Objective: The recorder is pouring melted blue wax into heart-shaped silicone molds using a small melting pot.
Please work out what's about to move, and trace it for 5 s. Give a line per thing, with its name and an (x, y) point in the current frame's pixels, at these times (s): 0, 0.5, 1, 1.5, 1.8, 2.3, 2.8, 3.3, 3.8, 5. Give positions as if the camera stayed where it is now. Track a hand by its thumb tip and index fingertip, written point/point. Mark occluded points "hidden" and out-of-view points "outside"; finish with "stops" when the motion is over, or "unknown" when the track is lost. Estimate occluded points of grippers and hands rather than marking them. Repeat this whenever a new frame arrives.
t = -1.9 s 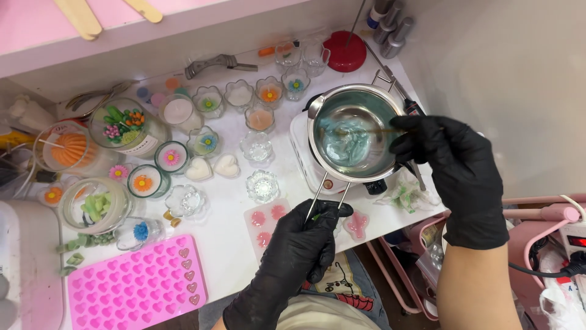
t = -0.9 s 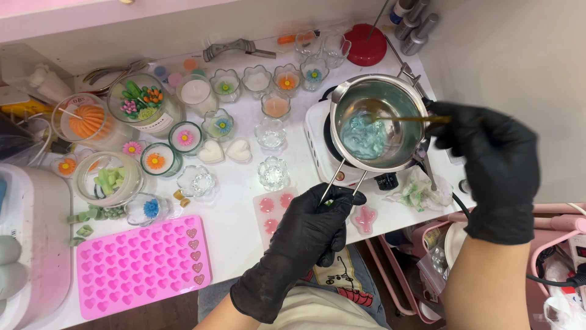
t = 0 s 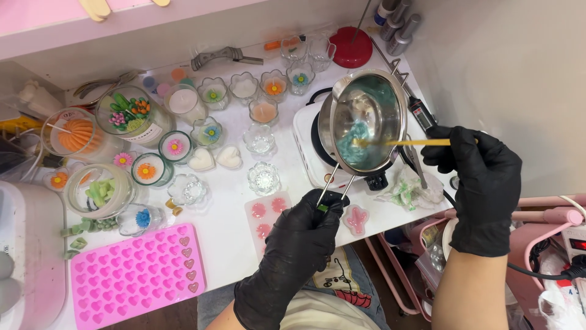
long gold stirring spoon: (414, 142) (417, 137) (413, 142) (413, 139) (425, 128) (428, 132) (427, 133) (422, 135) (406, 138) (397, 132)
left hand: (339, 212)/(346, 203) (339, 212)/(347, 203) (340, 209)/(347, 200) (339, 203)/(351, 202) (330, 199)/(346, 198) (334, 198)/(347, 202) (334, 195)/(346, 198) (338, 200)/(348, 202) (329, 197)/(346, 196) (230, 212)/(263, 207)
right hand: (461, 134)/(442, 131) (463, 132)/(442, 132) (465, 136)/(447, 134) (461, 136)/(444, 133) (485, 133)/(466, 129) (492, 142)/(471, 137) (486, 146)/(465, 138) (480, 146)/(461, 140) (455, 147)/(441, 134) (437, 134)/(424, 123)

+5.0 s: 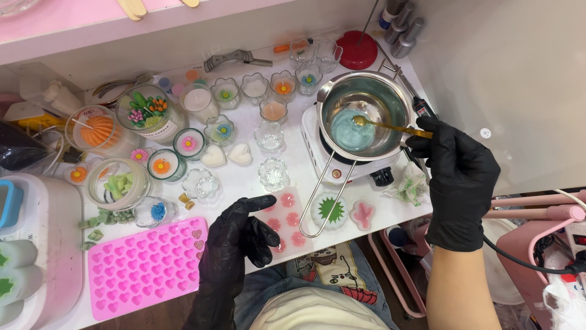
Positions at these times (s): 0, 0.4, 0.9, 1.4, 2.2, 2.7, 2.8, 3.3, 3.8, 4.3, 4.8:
long gold stirring spoon: (403, 129) (408, 126) (406, 124) (401, 128) (406, 119) (410, 122) (406, 119) (401, 123) (390, 137) (393, 136) (396, 134)
left hand: (237, 207)/(270, 202) (230, 205)/(264, 201) (229, 206)/(262, 203) (227, 208)/(261, 206) (232, 210)/(264, 208) (235, 210)/(268, 208) (240, 210)/(270, 207) (313, 196)/(327, 193) (354, 202)/(353, 204) (353, 201)/(356, 203) (347, 192)/(366, 198)
right hand: (442, 131)/(429, 121) (451, 128)/(438, 119) (445, 128)/(431, 119) (449, 126)/(433, 120) (455, 111)/(436, 109) (460, 105)/(440, 111) (451, 111)/(433, 109) (450, 113)/(437, 109) (447, 167)/(436, 160) (386, 191)/(390, 180) (382, 187)/(389, 177)

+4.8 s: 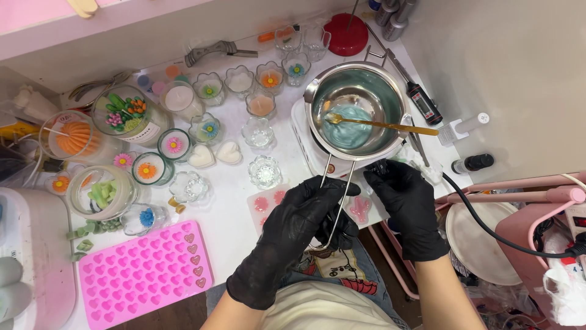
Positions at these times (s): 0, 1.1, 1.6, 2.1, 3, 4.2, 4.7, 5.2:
stainless steel melting pot: (356, 111) (356, 112) (351, 113) (301, 142) (152, 287) (141, 300) (141, 299) (137, 300)
long gold stirring spoon: (383, 125) (381, 127) (370, 127) (315, 168) (124, 326) (186, 289) stops
black hot plate knob: (376, 169) (376, 170) (369, 172) (348, 185) (295, 215) stops
left hand: (334, 189)/(355, 193) (337, 189)/(357, 190) (346, 188)/(354, 189) (297, 243)/(307, 235) outside outside outside outside
right hand: (372, 178)/(379, 166) (371, 177)/(383, 173) (365, 181)/(384, 172) (372, 171)/(389, 171) outside/(133, 323) (204, 293)/(201, 277) stops

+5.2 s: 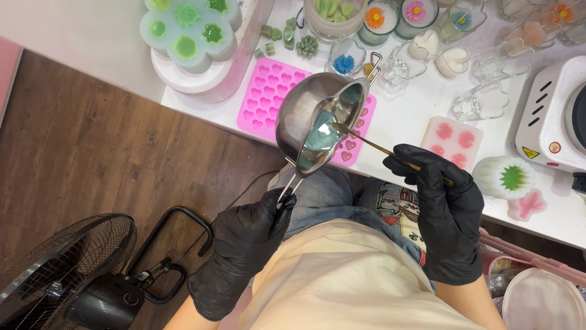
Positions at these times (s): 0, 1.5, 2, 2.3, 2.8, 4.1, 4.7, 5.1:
stainless steel melting pot: (322, 123) (326, 119) (326, 117) (325, 117) (316, 114) (317, 106) (320, 107) (322, 108)
left hand: (287, 207)/(283, 191) (288, 203)/(281, 187) (287, 201)/(281, 186) (287, 199)/(281, 186) (287, 200)/(282, 188) (288, 194)/(283, 182) (290, 191)/(285, 180) (288, 191)/(285, 177)

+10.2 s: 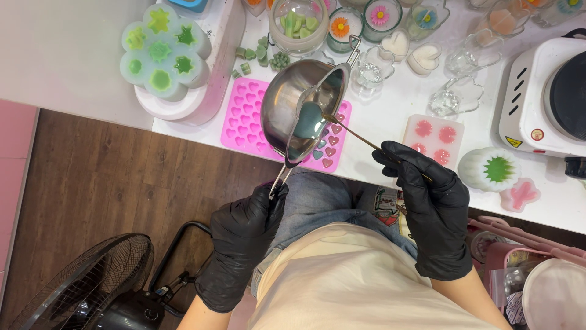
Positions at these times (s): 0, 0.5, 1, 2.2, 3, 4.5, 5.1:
stainless steel melting pot: (306, 111) (306, 110) (305, 110) (302, 108) (303, 101) (309, 96) (309, 97)

